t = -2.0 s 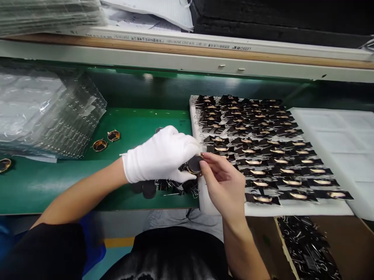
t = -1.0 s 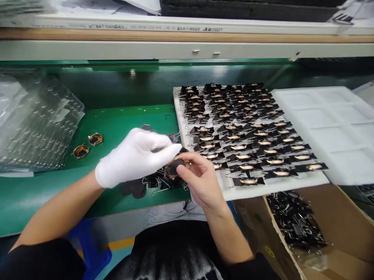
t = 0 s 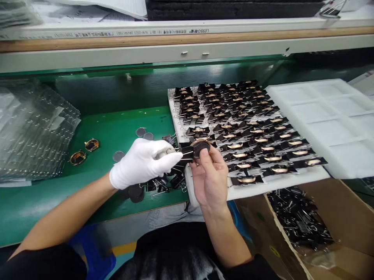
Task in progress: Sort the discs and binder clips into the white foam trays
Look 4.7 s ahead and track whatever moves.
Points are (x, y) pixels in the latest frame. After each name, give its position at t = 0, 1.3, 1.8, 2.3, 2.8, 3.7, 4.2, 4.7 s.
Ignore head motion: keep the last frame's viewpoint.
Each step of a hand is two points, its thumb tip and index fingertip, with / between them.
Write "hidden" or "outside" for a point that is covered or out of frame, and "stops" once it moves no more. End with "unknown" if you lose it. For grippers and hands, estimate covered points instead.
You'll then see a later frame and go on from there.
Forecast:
gold watch case with black disc: (200, 149) (193, 159) (187, 166) (196, 168) (193, 170) (194, 170) (195, 175) (219, 202)
black binder clip: (188, 154) (189, 171) (182, 178) (193, 178) (190, 176) (185, 173) (207, 178) (230, 201)
black binder clip: hidden hidden (162, 148) (173, 155) (177, 165) (180, 160) (188, 169) (211, 201)
left hand: (179, 154)/(170, 163) (166, 141)/(173, 136) (179, 154)/(171, 140) (170, 152)/(151, 159) (174, 165)/(149, 166) (181, 161)/(171, 161) (184, 173)/(179, 169) (218, 212)/(215, 207)
right hand: (202, 148)/(202, 145) (188, 157)/(187, 156) (180, 168)/(179, 160) (189, 170)/(185, 163) (184, 177)/(184, 172) (189, 178)/(192, 179) (200, 188)/(212, 194) (246, 213)/(224, 202)

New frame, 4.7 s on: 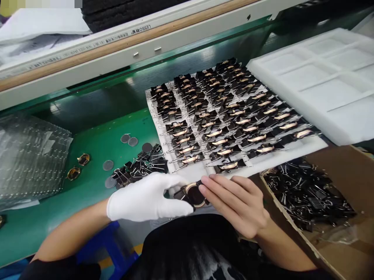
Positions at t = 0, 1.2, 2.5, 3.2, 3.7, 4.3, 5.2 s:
gold watch case with black disc: (195, 194) (195, 173) stops
gold watch case: (84, 159) (84, 159) (87, 161) (134, 180) (133, 167) (140, 165) (155, 170)
dark round disc: hidden hidden (117, 151) (133, 144) (131, 159) (147, 166) (164, 169)
black binder clip: (205, 192) (204, 168) hidden hidden hidden hidden hidden
black binder clip: (182, 195) (186, 174) (170, 184) hidden hidden hidden hidden
left hand: (189, 205)/(190, 200) (181, 176)/(172, 175) (91, 162)/(85, 158) (122, 146)/(132, 138) (129, 166)/(133, 145) (141, 172)/(144, 159) (140, 166)/(129, 176)
right hand: (217, 202)/(197, 194) (212, 184)/(208, 175) (162, 215)/(147, 221) (154, 173)/(139, 169) (151, 164)/(137, 158) (143, 170)/(140, 161) (161, 169)/(159, 161)

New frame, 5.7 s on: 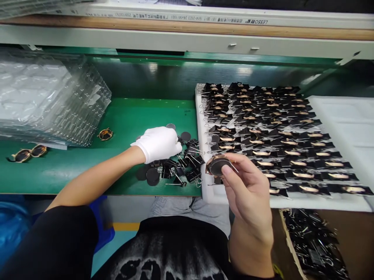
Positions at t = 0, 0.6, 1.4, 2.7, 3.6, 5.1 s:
gold watch case: (218, 165) (212, 162) (208, 169) (250, 152) (214, 154) (211, 167)
dark round disc: (219, 166) (214, 162) (207, 171) (249, 154) (213, 159) (210, 169)
black binder clip: hidden (191, 139) (211, 148) (237, 162) (212, 170) (213, 178)
black binder clip: hidden hidden hidden hidden (203, 145) (203, 158)
left hand: (177, 144)/(167, 148) (204, 148)/(182, 142) (197, 155)/(184, 156) (188, 129)/(183, 130) (201, 157)/(195, 145) (199, 163)/(192, 162)
right hand: (222, 166)/(222, 157) (215, 160)/(212, 153) (207, 171)/(208, 162) (258, 147)/(247, 148) (215, 156)/(211, 144) (219, 169)/(222, 151)

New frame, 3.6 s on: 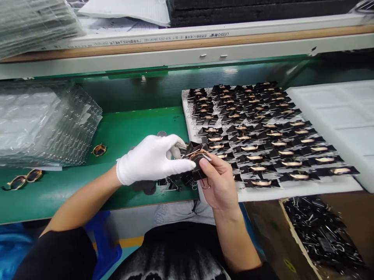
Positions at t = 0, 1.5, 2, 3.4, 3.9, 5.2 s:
gold watch case: (199, 156) (198, 169) (195, 166) (233, 185) (234, 192) (235, 190)
dark round disc: (200, 161) (198, 171) (195, 168) (230, 184) hidden hidden
black binder clip: (199, 173) (201, 181) (202, 177) (262, 190) (256, 192) (252, 189)
black binder clip: (190, 149) (190, 162) (184, 160) (212, 178) (217, 192) (221, 190)
left hand: (188, 161)/(183, 150) (186, 168)/(181, 167) (180, 153)/(175, 160) (219, 170)/(221, 161) (221, 197)/(226, 185) (225, 194)/(222, 185)
right hand: (200, 158)/(195, 147) (206, 171)/(204, 153) (211, 131)/(206, 143) (247, 193)/(243, 197) (256, 210)/(263, 211) (244, 194)/(252, 190)

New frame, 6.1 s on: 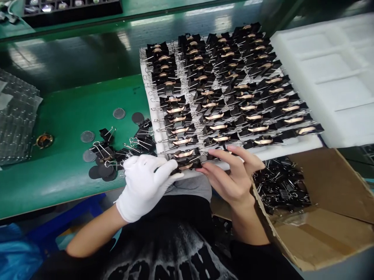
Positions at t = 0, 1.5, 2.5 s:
black binder clip: (197, 163) (196, 173) (196, 173)
white foam tray of clipped watch cases: (222, 97) (234, 112) (235, 112)
left hand: (178, 170)/(174, 163) (171, 181)/(169, 171) (182, 139)/(173, 109)
right hand: (200, 168)/(204, 166) (206, 166)/(226, 145) (218, 168)/(211, 148)

